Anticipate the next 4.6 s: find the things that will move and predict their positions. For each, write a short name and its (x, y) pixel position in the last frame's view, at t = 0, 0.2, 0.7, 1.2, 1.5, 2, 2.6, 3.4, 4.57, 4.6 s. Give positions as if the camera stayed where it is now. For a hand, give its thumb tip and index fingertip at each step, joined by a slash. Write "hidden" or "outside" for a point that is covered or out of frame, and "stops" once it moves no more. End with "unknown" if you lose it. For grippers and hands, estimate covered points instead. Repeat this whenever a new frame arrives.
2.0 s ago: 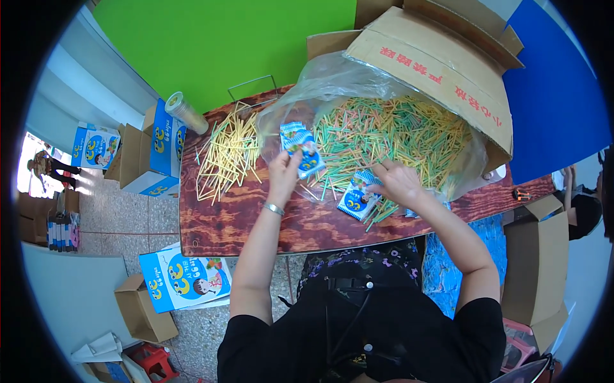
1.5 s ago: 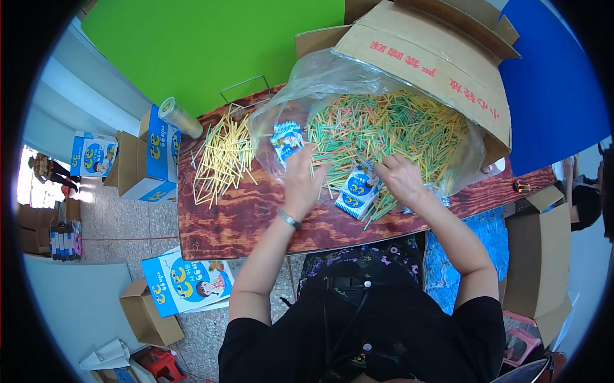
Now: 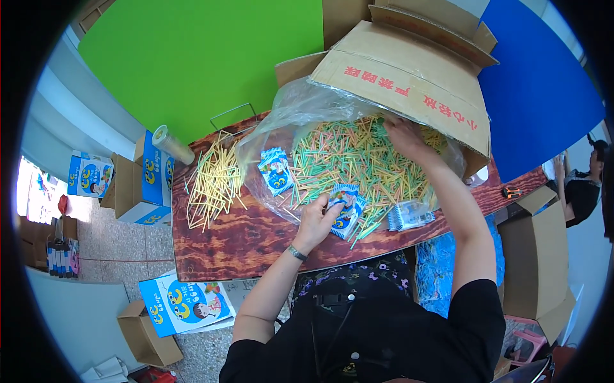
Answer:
blue snack packet: (342, 201) (343, 201) (336, 194) (339, 192) (336, 196) (327, 191) (335, 194) (285, 180) (275, 178) (275, 178)
blue snack packet: hidden hidden (344, 217) (344, 217) (344, 217) (344, 217) (344, 217) (342, 214) (344, 202) (344, 202)
bunch of colored candy straws: hidden (398, 126) (387, 149) (358, 177) (351, 187) (333, 184) (341, 188) hidden hidden hidden
left hand: (340, 207)/(336, 206) (344, 204)/(332, 208) (340, 204)/(327, 204) (340, 201)/(329, 190) (340, 202)/(332, 187) (333, 202)/(321, 188) (337, 206)/(327, 192) (286, 186)/(279, 189) (343, 211)/(330, 180) (343, 210)/(330, 179)
right hand: (391, 132)/(388, 125) (396, 142)/(393, 133) (381, 150)/(386, 162) (363, 186)/(372, 178) (364, 197)/(377, 186) (385, 169)/(388, 165) (381, 167)/(372, 163) (352, 202)/(353, 186) (364, 196)/(356, 184) (364, 194)/(356, 184)

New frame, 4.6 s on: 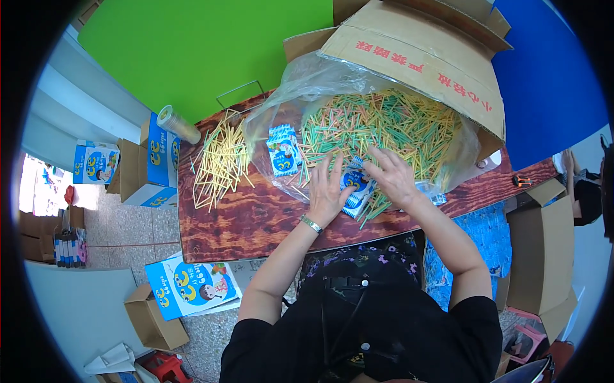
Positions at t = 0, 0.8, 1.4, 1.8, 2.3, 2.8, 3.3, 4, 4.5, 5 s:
blue snack packet: (355, 180) (361, 173) (354, 172) (359, 172) (357, 169) (361, 169) (358, 171) (356, 172) (356, 167) (358, 165)
bunch of colored candy straws: hidden hidden hidden hidden (403, 129) (386, 148) (369, 160) (363, 159) (362, 156) (362, 154)
left hand: (353, 189)/(341, 156) (359, 180)/(354, 179) (354, 179)/(346, 181) (357, 180)/(350, 180) (355, 176)/(349, 174) (358, 177)/(351, 174) (359, 176)/(352, 171) (364, 177)/(357, 166) (362, 175)/(353, 169) (362, 174)/(350, 172)
right hand: (375, 172)/(368, 161) (369, 168)/(375, 166) (387, 90)/(393, 81) (394, 105)/(397, 98) (393, 125)/(390, 130) (385, 162)/(392, 159) (381, 173)/(389, 156) (380, 157)/(380, 152) (382, 150)/(382, 149) (377, 153)/(378, 144)

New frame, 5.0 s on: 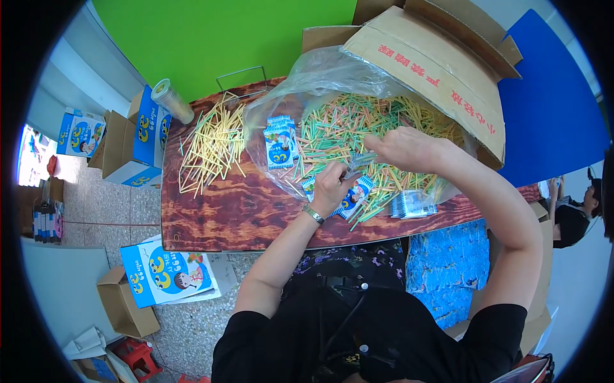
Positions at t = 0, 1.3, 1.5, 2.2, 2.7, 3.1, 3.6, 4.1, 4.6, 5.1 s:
blue snack packet: (356, 167) (269, 148) (275, 152) stops
blue snack packet: hidden (316, 197) (317, 197) (356, 182) (363, 179) (356, 182) (354, 180) (363, 179) stops
bunch of colored candy straws: hidden hidden hidden hidden hidden hidden hidden (415, 122) (413, 134) (416, 144)
left hand: (358, 176)/(346, 173) (268, 152)/(262, 144) (274, 150)/(262, 138) (356, 192)/(349, 163) (359, 182)/(356, 180) (355, 182)/(348, 182) (355, 182)/(351, 181) (361, 182)/(353, 180) stops
right hand: (380, 157)/(382, 149) (375, 142)/(380, 134) (331, 177)/(335, 164) (377, 177)/(376, 171) (377, 172)/(378, 167) (399, 143)/(407, 122) (399, 140)/(401, 126) (412, 130)/(416, 123) (413, 144)/(414, 149) (421, 201)/(424, 202)

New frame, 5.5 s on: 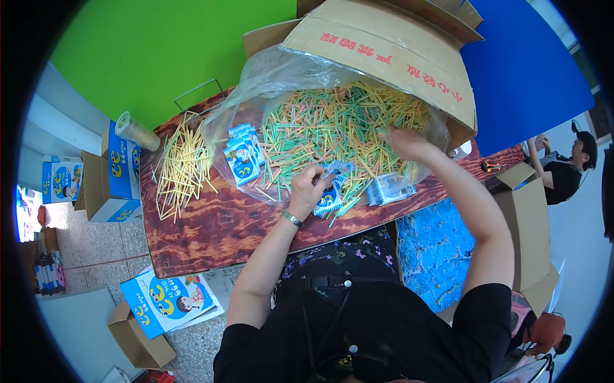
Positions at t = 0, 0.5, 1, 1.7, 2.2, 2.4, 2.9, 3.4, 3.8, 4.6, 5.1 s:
blue snack packet: (334, 175) (334, 176) (336, 170) (333, 170) (303, 153) (261, 155) (245, 167) stops
blue snack packet: hidden hidden hidden hidden (326, 194) (323, 186) (327, 179) (327, 171) (332, 178) (325, 177) (326, 177)
bunch of colored candy straws: (386, 133) (381, 136) (361, 138) (342, 158) hidden hidden hidden hidden hidden hidden hidden
left hand: (329, 177)/(323, 174) (331, 177)/(323, 174) (333, 175)/(325, 170) (332, 174)/(328, 168) (303, 163)/(305, 160) (263, 161)/(266, 160) (295, 176)/(281, 160) (331, 175)/(320, 164) (328, 181)/(328, 175) (332, 183)/(318, 187) (327, 186)/(316, 190)
right hand: (395, 142)/(392, 134) (393, 142)/(391, 136) (369, 147)/(371, 139) (358, 161)/(355, 149) (325, 180)/(325, 150) (325, 191)/(325, 157) (331, 168)/(332, 164) (348, 161)/(345, 152) (338, 163)/(340, 157) (341, 165)/(338, 157) (375, 109)/(377, 99)

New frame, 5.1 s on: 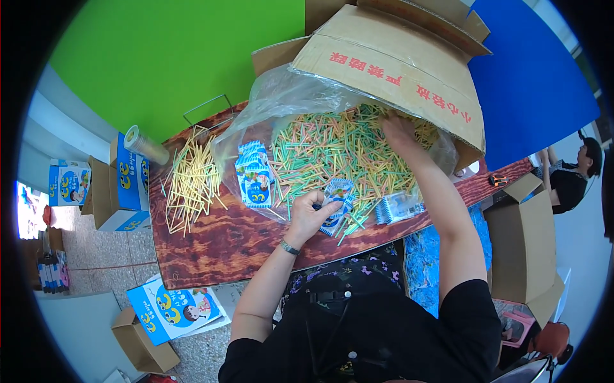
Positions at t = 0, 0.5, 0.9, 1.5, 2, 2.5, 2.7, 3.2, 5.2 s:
blue snack packet: (337, 196) (340, 197) (340, 196) (340, 195) (337, 193) (340, 199) (339, 194) (338, 189) (265, 187)
bunch of colored candy straws: hidden hidden hidden (379, 115) (411, 181) (408, 178) (388, 172) (359, 181) hidden
left hand: (337, 205)/(327, 208) (340, 205)/(329, 210) (340, 204)/(329, 209) (342, 204)/(330, 209) (338, 202)/(326, 209) (341, 203)/(330, 205) (343, 197)/(328, 200) (344, 193)/(331, 193) (326, 207)/(318, 212)
right hand: (385, 125)/(387, 115) (379, 137)/(377, 115) (374, 131)/(377, 120) (385, 119)/(388, 119) (415, 187)/(418, 186) (415, 185)/(416, 182) (392, 186)/(396, 178) (370, 183)/(377, 175) (373, 147)/(372, 134)

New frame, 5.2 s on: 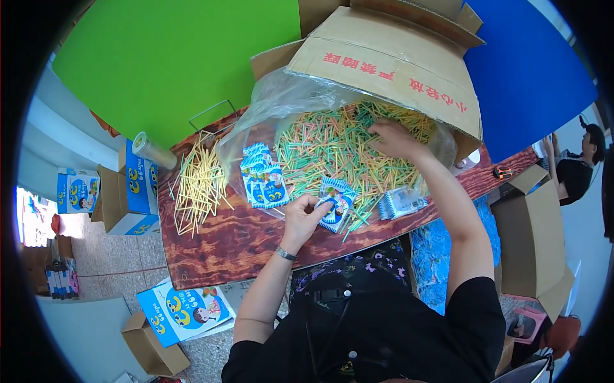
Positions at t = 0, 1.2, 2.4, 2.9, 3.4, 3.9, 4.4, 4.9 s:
blue snack packet: (335, 198) (334, 197) (332, 195) (336, 193) (335, 192) (336, 193) (338, 182) (332, 183)
bunch of colored candy straws: hidden hidden (370, 134) (388, 147) (386, 149) (383, 151) (379, 154) (367, 146)
left hand: (328, 205)/(321, 210) (331, 204)/(326, 206) (331, 204)/(326, 205) (333, 203)/(327, 206) (332, 202)/(328, 203) (333, 203)/(328, 202) (338, 191)/(327, 192) (332, 189)/(321, 193)
right hand: (372, 144)/(370, 132) (369, 139)/(374, 133) (378, 140)/(378, 138) (390, 148)/(394, 145) (397, 156)/(398, 153) (398, 157)/(397, 153) (379, 165)/(387, 171) (371, 159)/(377, 161)

